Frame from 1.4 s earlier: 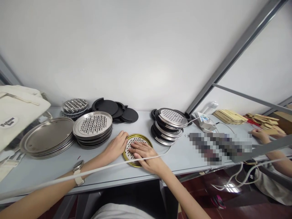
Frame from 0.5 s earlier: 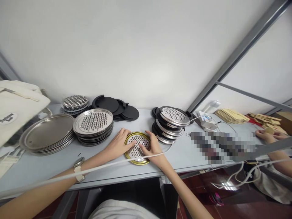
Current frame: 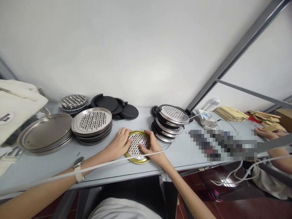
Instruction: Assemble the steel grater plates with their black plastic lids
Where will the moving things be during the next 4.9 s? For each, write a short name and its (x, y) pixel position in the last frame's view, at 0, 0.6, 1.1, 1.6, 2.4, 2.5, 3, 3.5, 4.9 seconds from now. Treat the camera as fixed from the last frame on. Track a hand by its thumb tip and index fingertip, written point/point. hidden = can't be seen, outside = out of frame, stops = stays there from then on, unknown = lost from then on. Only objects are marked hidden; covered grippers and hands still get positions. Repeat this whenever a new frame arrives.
left hand: (131, 138)/(134, 135) (128, 139)/(136, 140) (129, 143)/(136, 145) (135, 143)/(136, 135) (140, 156)/(140, 137) (140, 153)/(141, 137) (136, 143)/(138, 131) (133, 141)/(136, 138) (109, 160)/(115, 157)
right hand: (140, 145)/(144, 132) (152, 134)/(147, 134) (151, 135)/(146, 137) (145, 139)/(142, 135) (145, 140)/(143, 136) (146, 139)/(144, 136) (146, 139)/(144, 136) (137, 147)/(140, 135) (145, 142)/(145, 133)

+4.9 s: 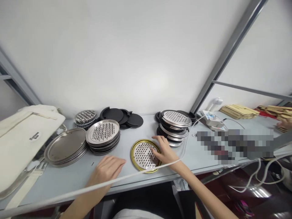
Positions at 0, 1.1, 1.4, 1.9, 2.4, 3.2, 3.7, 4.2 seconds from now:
gold-rimmed round grater plate: (146, 156) (141, 148) (142, 148) (142, 148) (141, 152) hidden hidden hidden
perforated steel grater plate: (103, 131) (103, 131) (104, 130) (96, 114) (141, 138) (141, 147) (142, 146) (145, 142)
left hand: (121, 166)/(126, 164) (107, 143)/(107, 142) (106, 140)/(106, 140) (90, 125)/(91, 122) (130, 131)/(128, 133) (130, 144)/(129, 145) (131, 143)/(127, 137) (134, 142)/(133, 139)
right hand: (153, 148)/(151, 139) (146, 161)/(143, 148) (147, 161)/(144, 147) (147, 160)/(146, 144) (154, 152)/(156, 138) (156, 147)/(153, 141) (154, 148)/(156, 138) (159, 146)/(161, 138)

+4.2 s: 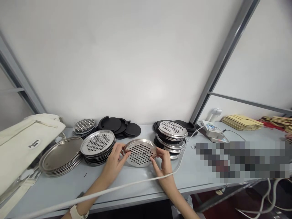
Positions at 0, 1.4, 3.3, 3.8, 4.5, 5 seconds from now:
perforated steel grater plate: (140, 153) (142, 165) (139, 156) (134, 168) (143, 152) (140, 151)
left hand: (128, 152)/(128, 149) (129, 153)/(130, 158) (130, 156)/(134, 149) unknown
right hand: (154, 157)/(156, 149) (153, 155)/(154, 160) (155, 152)/(158, 165) (152, 157)/(155, 173) (155, 152)/(156, 163) (149, 164)/(149, 168)

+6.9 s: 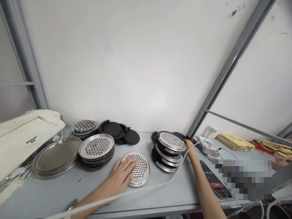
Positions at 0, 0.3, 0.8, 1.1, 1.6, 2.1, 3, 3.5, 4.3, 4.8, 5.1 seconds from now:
perforated steel grater plate: (136, 168) (136, 168) (136, 170) (136, 170) (136, 170) (138, 171) (141, 173) (137, 171) (140, 159) stops
black plastic lid: hidden (199, 131) (141, 131) (131, 141) (132, 148) (131, 146) (131, 146) (128, 144) (132, 158) stops
left hand: (131, 175)/(137, 161) (126, 168)/(131, 157) (141, 163)/(141, 149) unknown

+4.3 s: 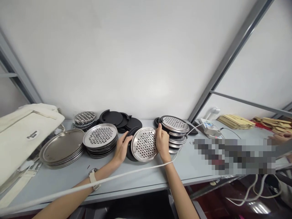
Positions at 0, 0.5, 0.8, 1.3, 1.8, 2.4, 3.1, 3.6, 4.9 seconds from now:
perforated steel grater plate: (145, 144) (144, 146) (144, 145) (144, 146) (144, 145) (148, 144) (142, 148) (142, 149) (140, 148)
left hand: (131, 136)/(129, 134) (131, 135)/(128, 136) (131, 136)/(129, 136) (133, 137)/(131, 140) (131, 132)/(130, 137) (131, 134)/(131, 138) (131, 137)/(134, 141) stops
right hand: (159, 126)/(157, 137) (159, 126)/(156, 137) (159, 127)/(155, 137) (159, 127)/(155, 138) (161, 127)/(158, 138) (169, 127)/(162, 137) (158, 128)/(156, 138) (156, 129)/(153, 139) (154, 127)/(141, 127)

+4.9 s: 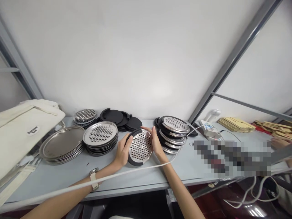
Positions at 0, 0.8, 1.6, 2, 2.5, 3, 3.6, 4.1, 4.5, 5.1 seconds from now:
left hand: (132, 136)/(135, 140) (133, 139)/(132, 137) (146, 158)/(154, 150) (146, 151)/(152, 149) (147, 139)/(145, 139) (147, 141)/(145, 142) stops
right hand: (154, 127)/(142, 127) (197, 137)/(194, 134) (183, 140)/(181, 139) (184, 140)/(182, 141) (183, 139)/(180, 139) (183, 140)/(180, 139) stops

